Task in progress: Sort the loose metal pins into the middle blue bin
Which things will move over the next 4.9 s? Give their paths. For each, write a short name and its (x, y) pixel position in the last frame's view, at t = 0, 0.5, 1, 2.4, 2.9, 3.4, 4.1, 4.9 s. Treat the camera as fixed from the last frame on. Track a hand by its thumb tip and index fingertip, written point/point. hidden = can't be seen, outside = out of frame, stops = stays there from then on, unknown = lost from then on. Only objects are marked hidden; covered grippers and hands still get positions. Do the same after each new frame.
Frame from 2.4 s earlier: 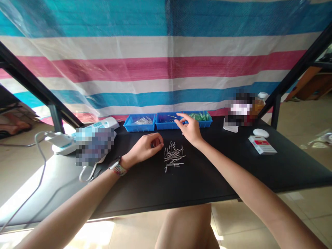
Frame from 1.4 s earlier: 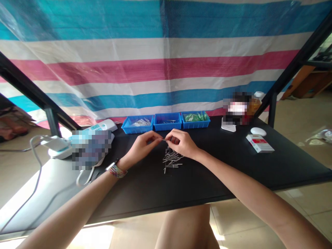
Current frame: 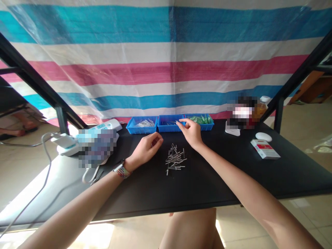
thin silver metal pin: hidden hidden (178, 147) (168, 140) (173, 127) hidden hidden hidden
left hand: (164, 140)/(161, 144) (165, 150)/(171, 148) (166, 152)/(173, 149) (163, 142)/(162, 146) (164, 144)/(159, 150) (165, 152)/(172, 151) (168, 152)/(175, 148) (164, 141)/(162, 145)
right hand: (179, 124)/(179, 127) (179, 144)/(175, 145) (184, 146)/(182, 147) (170, 140)/(172, 141) (175, 131)/(176, 130) (177, 140)/(175, 142) (180, 143)/(175, 142) (170, 144)/(172, 141)

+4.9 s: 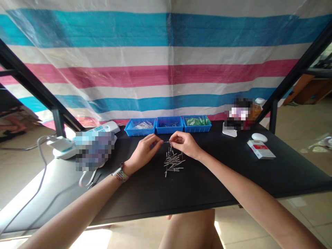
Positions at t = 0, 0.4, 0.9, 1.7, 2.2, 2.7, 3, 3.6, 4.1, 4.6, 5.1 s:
thin silver metal pin: hidden hidden hidden hidden (165, 155) (164, 144) (164, 142) (166, 140) (167, 139) (169, 136) hidden
left hand: (162, 142)/(160, 146) (162, 143)/(161, 143) (163, 143)/(161, 146) (163, 155)/(169, 155) (163, 153)/(163, 154) (163, 142)/(159, 140) (164, 145)/(165, 137) (165, 144)/(162, 142) (164, 141)/(160, 145) (164, 142)/(162, 148) (167, 152)/(168, 153)
right hand: (169, 145)/(171, 142) (168, 141)/(171, 142) (170, 142)/(173, 140) (177, 131)/(175, 130) (176, 136)/(173, 137) (169, 145)/(166, 143) (168, 146)/(164, 144) (169, 140)/(171, 142) (170, 141)/(173, 140) (174, 138)/(176, 138) (178, 132)/(179, 137)

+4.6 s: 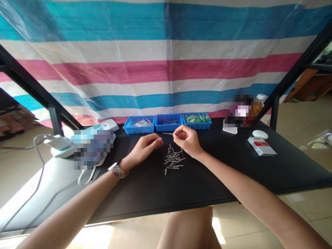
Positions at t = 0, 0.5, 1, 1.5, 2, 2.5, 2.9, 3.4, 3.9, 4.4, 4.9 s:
thin silver metal pin: hidden hidden (182, 153) (182, 145) (168, 143) (166, 141) (166, 139) (167, 140) hidden hidden hidden
thin silver metal pin: hidden hidden hidden hidden hidden hidden hidden hidden hidden (167, 149) (169, 140)
left hand: (163, 140)/(162, 146) (167, 150)/(168, 151) (167, 155)/(173, 152) (167, 155)/(174, 152) (164, 145)/(164, 142) (162, 140)/(160, 144) (163, 142)/(161, 142) (162, 142)/(162, 143) (161, 148)/(164, 147) (160, 148)/(165, 148) (165, 146)/(166, 143)
right hand: (173, 135)/(176, 136) (178, 129)/(179, 134) (185, 148)/(179, 150) (186, 144)/(185, 143) (171, 144)/(171, 140) (168, 143)/(171, 141) (168, 139)/(172, 140) (169, 141)/(173, 139) (175, 137)/(173, 136) (175, 150)/(172, 151) (172, 138)/(176, 136)

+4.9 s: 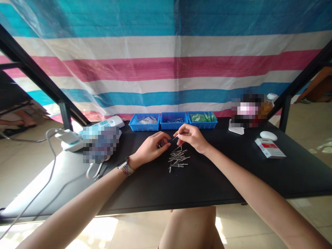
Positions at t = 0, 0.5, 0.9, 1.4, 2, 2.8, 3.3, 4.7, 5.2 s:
thin silver metal pin: hidden hidden (160, 146) (160, 146) (160, 146) (165, 140) (170, 138) (171, 134) hidden
left hand: (170, 144)/(171, 141) (169, 140)/(167, 141) (167, 138)/(167, 142) (167, 138)/(166, 140) (155, 141)/(161, 139) (166, 139)/(165, 139) (167, 140)/(162, 139) (167, 138)/(165, 142) (170, 154)/(177, 153)
right hand: (177, 136)/(181, 134) (173, 136)/(176, 137) (173, 138)/(177, 137) (174, 136)/(177, 136) (181, 122)/(181, 119) (174, 139)/(172, 137) (172, 141)/(174, 139) (176, 135)/(179, 135) (182, 135)/(180, 136)

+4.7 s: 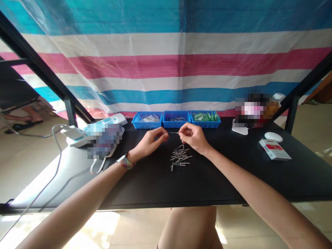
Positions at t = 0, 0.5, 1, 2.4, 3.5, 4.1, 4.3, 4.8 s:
thin silver metal pin: hidden hidden (179, 146) (173, 135) hidden hidden hidden hidden
thin silver metal pin: hidden hidden hidden (177, 146) (176, 146) (174, 137) (174, 135) (173, 134)
left hand: (169, 136)/(167, 140) (172, 153)/(180, 151) (172, 149)/(178, 149) (169, 136)/(168, 138) (170, 146)/(171, 147) (170, 140)/(170, 141) (169, 139)/(169, 139) (168, 135)/(166, 138)
right hand: (179, 134)/(181, 133) (184, 134)/(182, 135) (183, 144)/(181, 145) (176, 136)/(179, 136) (179, 143)/(177, 144) (178, 138)/(178, 139) (178, 136)/(179, 138) (177, 135)/(178, 133)

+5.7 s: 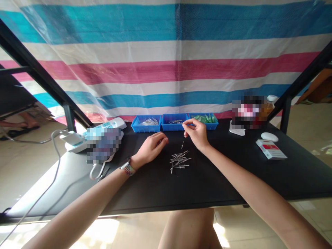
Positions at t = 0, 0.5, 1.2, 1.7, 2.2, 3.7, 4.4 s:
thin silver metal pin: (183, 145) (182, 146) (176, 144) (174, 143) (173, 138) hidden hidden
left hand: (168, 139)/(166, 145) (169, 140)/(167, 146) (169, 143)/(170, 143) (171, 144)/(170, 144) (169, 138)/(166, 143) (172, 151)/(174, 151) (174, 149)/(175, 148)
right hand: (181, 126)/(183, 126) (182, 147)/(182, 147) (179, 146)/(176, 143) (175, 144)/(176, 146) (177, 140)/(177, 139) (182, 145)/(182, 146) (186, 145)/(186, 143)

